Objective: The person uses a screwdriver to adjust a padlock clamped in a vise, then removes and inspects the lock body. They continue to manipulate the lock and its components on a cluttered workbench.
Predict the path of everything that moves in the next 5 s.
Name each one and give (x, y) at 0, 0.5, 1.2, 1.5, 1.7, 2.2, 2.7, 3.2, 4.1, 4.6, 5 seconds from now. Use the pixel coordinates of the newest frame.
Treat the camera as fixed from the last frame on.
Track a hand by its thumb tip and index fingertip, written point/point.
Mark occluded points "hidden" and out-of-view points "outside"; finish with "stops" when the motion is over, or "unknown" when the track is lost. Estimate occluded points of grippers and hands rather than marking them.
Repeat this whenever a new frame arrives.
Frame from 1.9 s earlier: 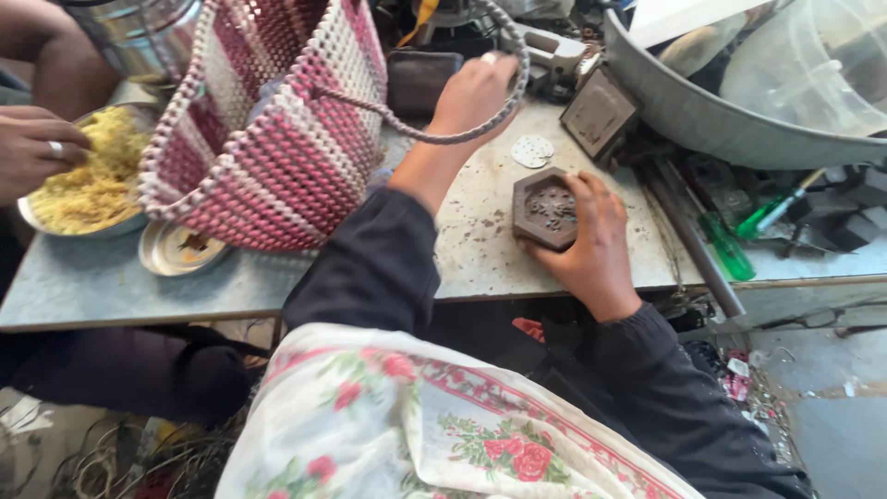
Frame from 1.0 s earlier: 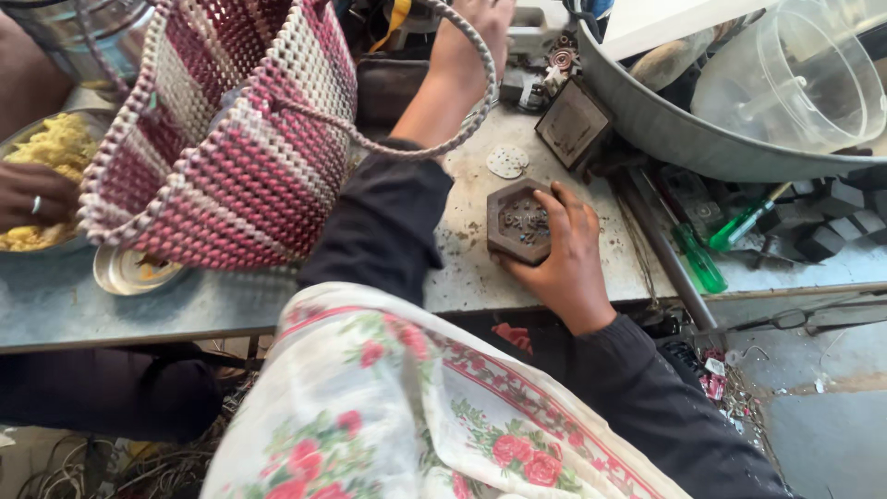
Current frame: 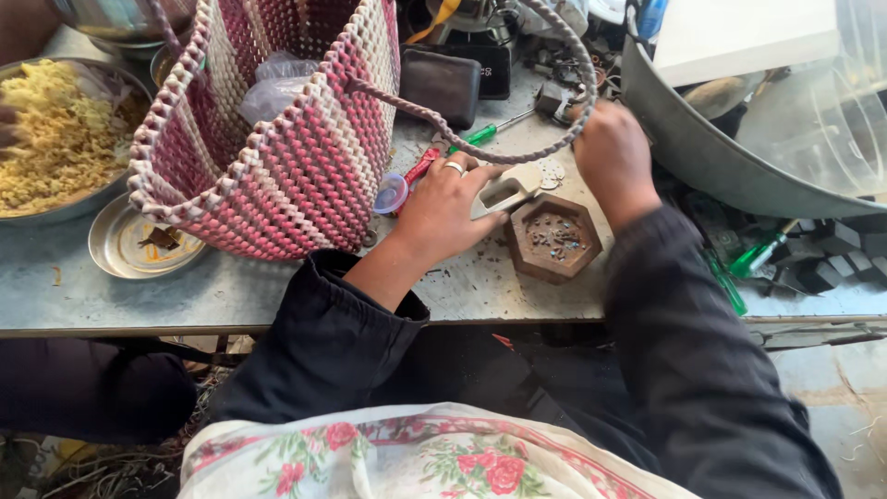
white plastic handle housing: (502, 193) (501, 190) (501, 196) (502, 196) (499, 196) (496, 198) (497, 209) (486, 221) stops
small metal bracket with holes: hidden (578, 112) (608, 162) (622, 162) (609, 163) (636, 167) (701, 283) outside (631, 433) (681, 418) hidden
wooden cabinet door: (818, 335) (818, 335) (818, 335) (818, 335) (818, 335) (818, 335) (818, 335) (818, 335) (818, 335) (818, 335) (780, 346)
left hand: (502, 216)/(501, 167) (512, 193)/(492, 163) (500, 194)/(487, 165) (501, 193)/(485, 167) (504, 193)/(487, 167) (495, 194)/(490, 165) (485, 202)/(481, 175) (465, 297)/(473, 272) outside outside outside
right hand: (579, 128)/(578, 129) (568, 111)/(573, 105) (611, 165)/(613, 128) (614, 165)/(615, 135) (606, 161)/(602, 149) (631, 181)/(645, 143) (729, 281)/(699, 267) outside (645, 427)/(638, 416) (682, 402)/(678, 394) (671, 339)/(676, 341)

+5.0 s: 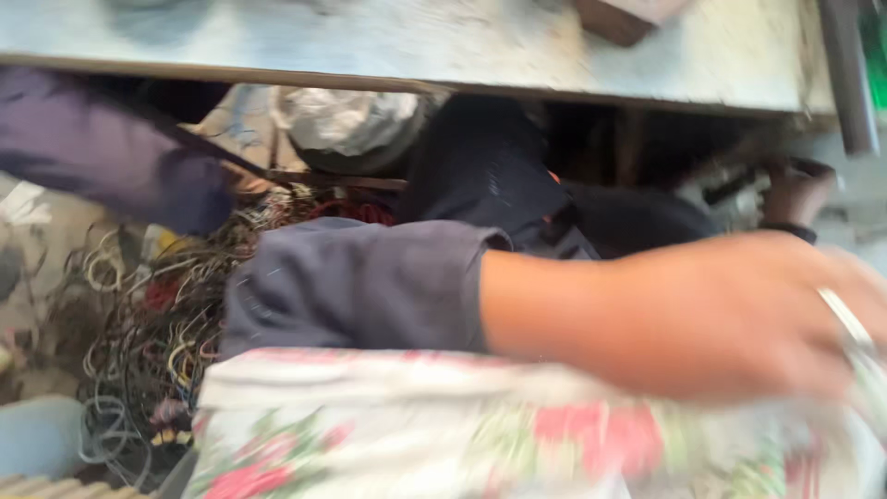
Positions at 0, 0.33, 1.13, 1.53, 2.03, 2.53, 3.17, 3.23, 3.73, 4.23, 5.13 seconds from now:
small metal bracket with holes: hidden hidden hidden hidden hidden hidden (369, 145) (352, 136) (337, 102) (352, 114) (404, 161)
wooden cabinet door: outside outside (800, 187) (864, 248) (877, 289) outside hidden hidden hidden hidden hidden
left hand: (759, 378)/(822, 394) (508, 208)/(524, 209) (458, 230)/(481, 219) (425, 229)/(449, 222) (420, 231)/(437, 224) (434, 230)/(450, 217) (371, 182)/(331, 148) (347, 172)/(316, 139) (305, 111)/(330, 90) (317, 123)/(345, 97) (382, 180)/(396, 143)
right hand: (764, 172)/(769, 175) (769, 168)/(777, 178) (789, 206)/(784, 223) (831, 300)/(841, 305) (854, 352)/(866, 352) outside (396, 129)/(395, 124) (389, 126)/(380, 118) (355, 214)/(366, 98) (369, 226)/(365, 115) (401, 190)/(408, 168)

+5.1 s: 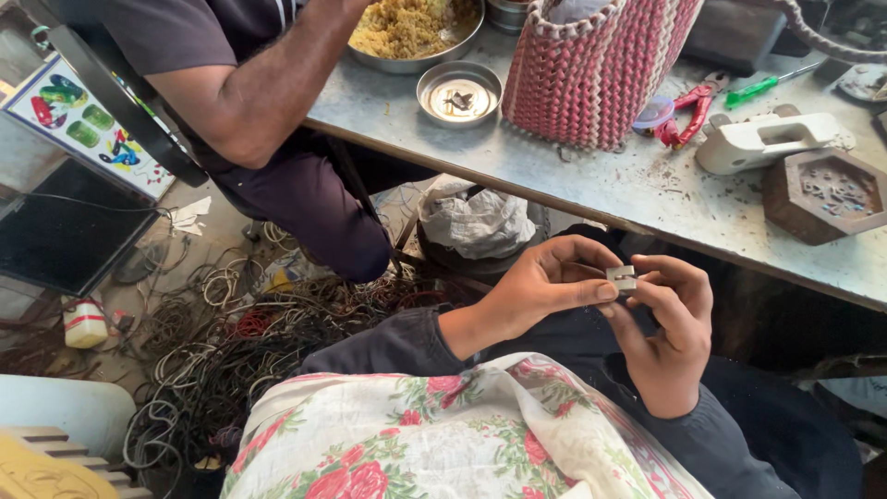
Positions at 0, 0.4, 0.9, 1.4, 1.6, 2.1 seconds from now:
left hand: (602, 288)/(615, 263) (602, 294)/(610, 280) (590, 266)/(601, 270) (592, 266)/(614, 278) (593, 267)/(613, 284) (602, 270)/(614, 285)
right hand: (604, 301)/(625, 285) (635, 303)/(633, 301) (648, 286)/(641, 277) (649, 295)/(638, 284) (649, 295)/(637, 286) (643, 299)/(649, 258)

